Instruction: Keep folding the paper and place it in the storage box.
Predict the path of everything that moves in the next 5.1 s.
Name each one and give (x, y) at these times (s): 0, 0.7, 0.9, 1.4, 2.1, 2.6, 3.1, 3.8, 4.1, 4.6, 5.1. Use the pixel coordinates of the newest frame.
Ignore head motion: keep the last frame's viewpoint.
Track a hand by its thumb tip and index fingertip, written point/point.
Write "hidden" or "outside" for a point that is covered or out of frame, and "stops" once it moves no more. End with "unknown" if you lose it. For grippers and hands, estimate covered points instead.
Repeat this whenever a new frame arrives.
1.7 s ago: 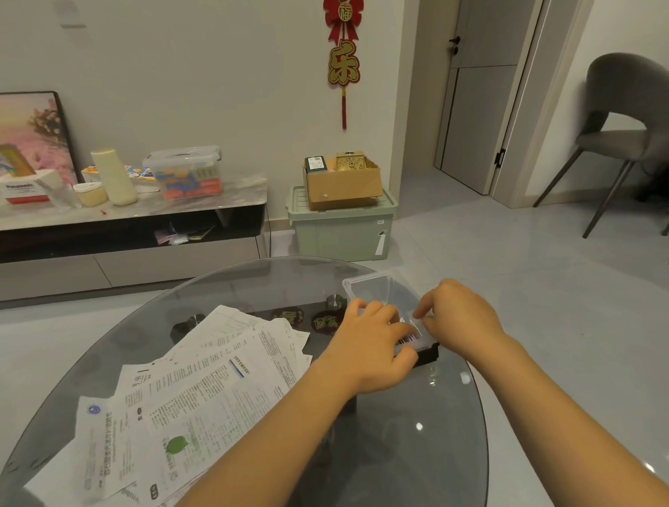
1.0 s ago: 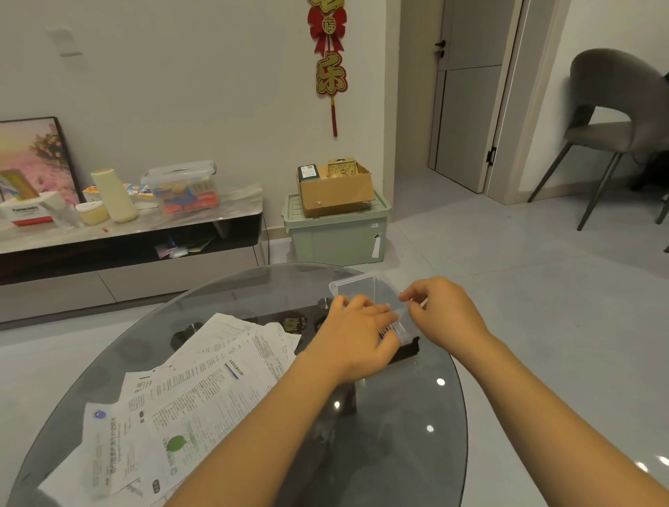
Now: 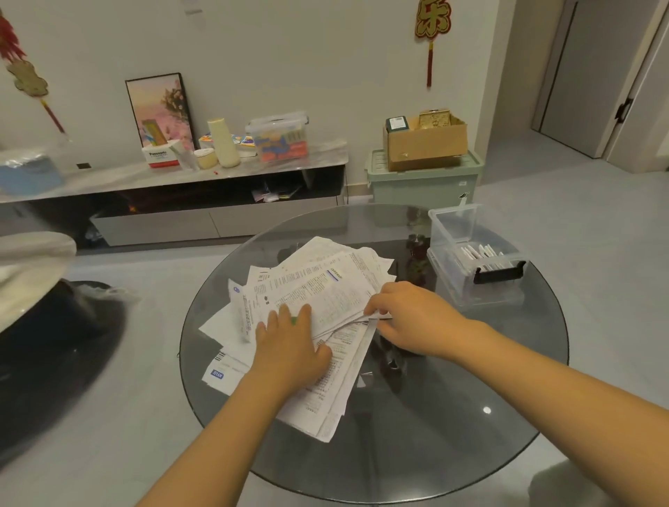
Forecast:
small receipt with green leaf logo: (317, 330) (357, 338) (373, 344) (408, 350) (419, 353) (416, 355) (425, 362) (420, 376) (416, 369) (412, 359) (408, 358)
left hand: (326, 339)/(307, 302) (364, 339)/(351, 341) (374, 347)/(360, 360) (399, 355)/(388, 331) (433, 380)/(420, 354) (407, 358)/(409, 334) (398, 365)/(410, 369) (421, 396)/(427, 367) (415, 381)/(422, 369) (414, 357)/(409, 356) (410, 359)/(413, 332)
right hand: (372, 314)/(359, 306) (373, 329)/(362, 299) (383, 339)/(379, 323) (426, 371)/(433, 369) (436, 362)/(426, 362) (428, 356)/(451, 359) (426, 362)/(417, 337) (424, 396)/(408, 371) (421, 380)/(414, 372) (420, 357)/(416, 349) (411, 358)/(411, 337)

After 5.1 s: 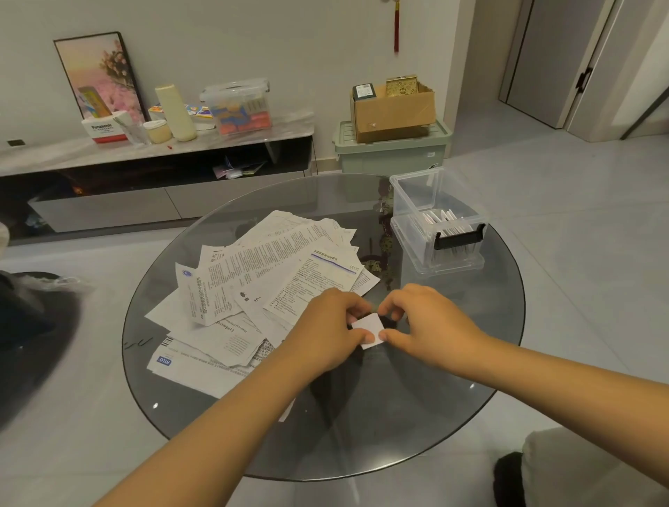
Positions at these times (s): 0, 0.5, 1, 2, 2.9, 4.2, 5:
small receipt with green leaf logo: (369, 329) (378, 293) (423, 231) hidden hidden hidden hidden
receipt with blue stripe: (313, 283) (313, 283) (313, 283) (313, 283) (313, 283) (320, 284) (325, 304)
left hand: (371, 330)/(374, 302) (381, 294)/(381, 279) (415, 223)/(411, 212) (467, 212)/(461, 225) (472, 215)/(481, 216) (324, 329)/(313, 286) (318, 345)/(314, 311)
right hand: (371, 328)/(372, 307) (381, 288)/(388, 288) (433, 224)/(435, 213) (475, 195)/(461, 197) (474, 188)/(454, 185) (347, 292)/(335, 279) (334, 326)/(332, 320)

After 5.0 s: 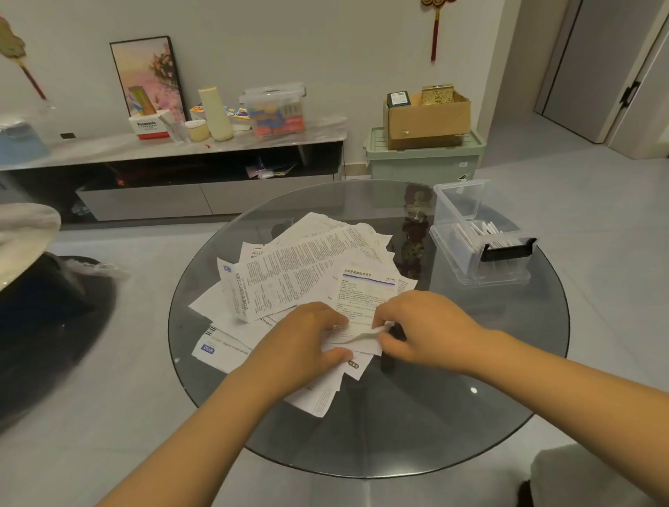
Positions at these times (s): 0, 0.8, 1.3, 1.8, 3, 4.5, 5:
receipt with blue stripe: (362, 306) (359, 314) (371, 326) (368, 333) (363, 321) (455, 314) (509, 301)
left hand: (355, 346)/(351, 312) (357, 326)/(343, 275) (355, 324)/(356, 317) (387, 366)/(377, 319) (362, 325)/(360, 300) (428, 306)/(419, 297) (452, 299)/(456, 305)
right hand: (372, 329)/(369, 322) (379, 312)/(370, 271) (398, 315)/(376, 308) (389, 336)/(388, 340) (366, 314)/(358, 291) (471, 304)/(463, 303) (513, 305)/(518, 303)

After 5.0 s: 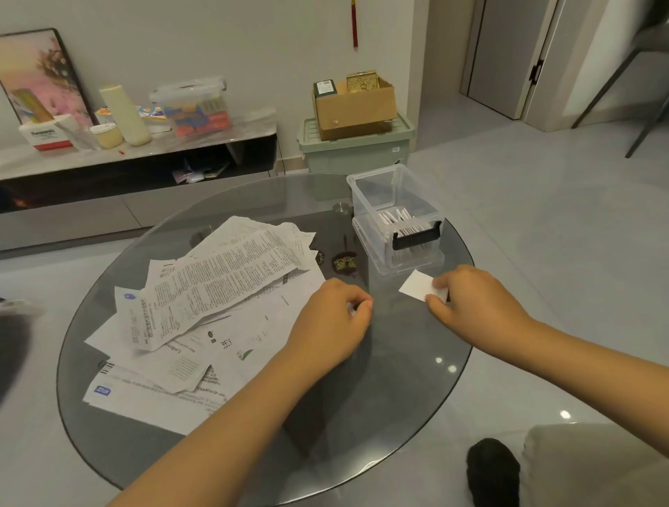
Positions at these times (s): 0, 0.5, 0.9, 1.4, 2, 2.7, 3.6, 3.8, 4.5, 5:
receipt with blue stripe: (422, 286) (414, 290) (408, 293) (399, 286) (410, 293) stops
long receipt with green leaf logo: hidden hidden hidden hidden (324, 359) (315, 371) (321, 341) (314, 356) (311, 333) (317, 346)
left hand: (367, 293)/(374, 298) (386, 313)/(393, 297) (391, 306)/(396, 288) (349, 305)/(356, 289) (313, 379)/(327, 321) (324, 399)/(326, 345) (282, 300)/(287, 321) (279, 311)/(280, 335) (279, 324)/(285, 327) (318, 355)/(317, 336)
right hand: (428, 289)/(435, 285) (413, 297)/(425, 277) (409, 296)/(400, 272) (407, 296)/(410, 285) (348, 335)/(340, 314) (326, 369)/(326, 357) (319, 319)/(319, 275) (327, 344)/(307, 347) (326, 330)/(345, 333) (313, 360)/(310, 331)

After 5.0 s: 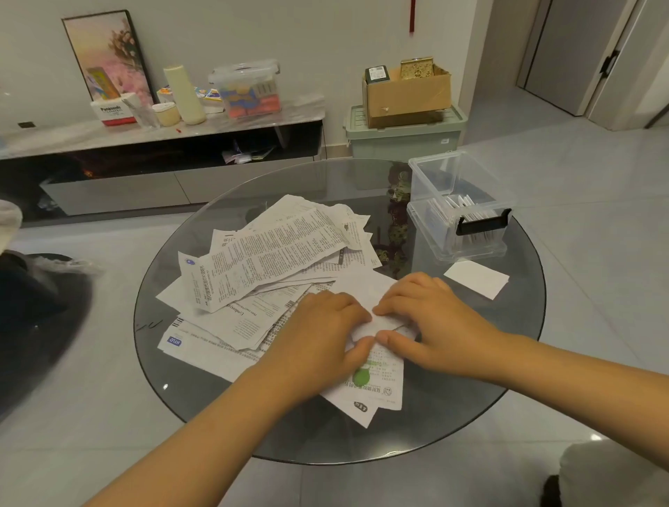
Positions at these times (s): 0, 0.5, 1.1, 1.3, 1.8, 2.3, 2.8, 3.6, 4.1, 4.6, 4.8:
long receipt with green leaf logo: (374, 323) (363, 301) (359, 311) (370, 315) (381, 305) (384, 305) (425, 290) (469, 268) (465, 267) stops
left hand: (378, 331)/(373, 314) (361, 307)/(356, 278) (349, 299)/(359, 291) (359, 303)/(370, 305) (371, 307)/(371, 301) (381, 303)/(374, 291) (406, 289)/(404, 273) (464, 294)/(472, 268) (454, 294)/(462, 266) (420, 300)/(427, 281) (389, 327)/(398, 310)
right hand: (373, 334)/(367, 309) (369, 302)/(368, 278) (368, 322)/(372, 316) (367, 335)/(380, 324) (384, 312)/(373, 286) (380, 309)/(375, 283) (426, 282)/(424, 280) (471, 284)/(467, 273) (468, 277)/(463, 267) (447, 309)/(438, 296) (419, 328)/(412, 319)

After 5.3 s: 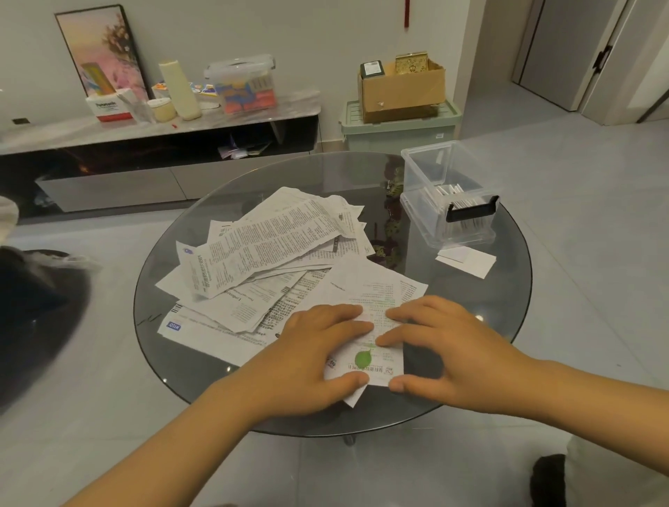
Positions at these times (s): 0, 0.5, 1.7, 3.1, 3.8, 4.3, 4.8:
white slip with green leaf logo: (377, 337) (379, 338) (372, 300) (377, 309) (415, 283) (468, 257) (467, 256)
left hand: (370, 377)/(381, 318) (374, 388)/(386, 333) (360, 316)/(349, 268) (371, 314)/(368, 298) (400, 278)/(395, 257) (444, 275)/(454, 251) (447, 276)/(456, 247)
right hand: (384, 381)/(372, 340) (382, 392)/(366, 359) (384, 314)/(389, 255) (381, 310)/(371, 284) (423, 284)/(410, 275) (484, 262)/(469, 250) (480, 257)/(465, 247)

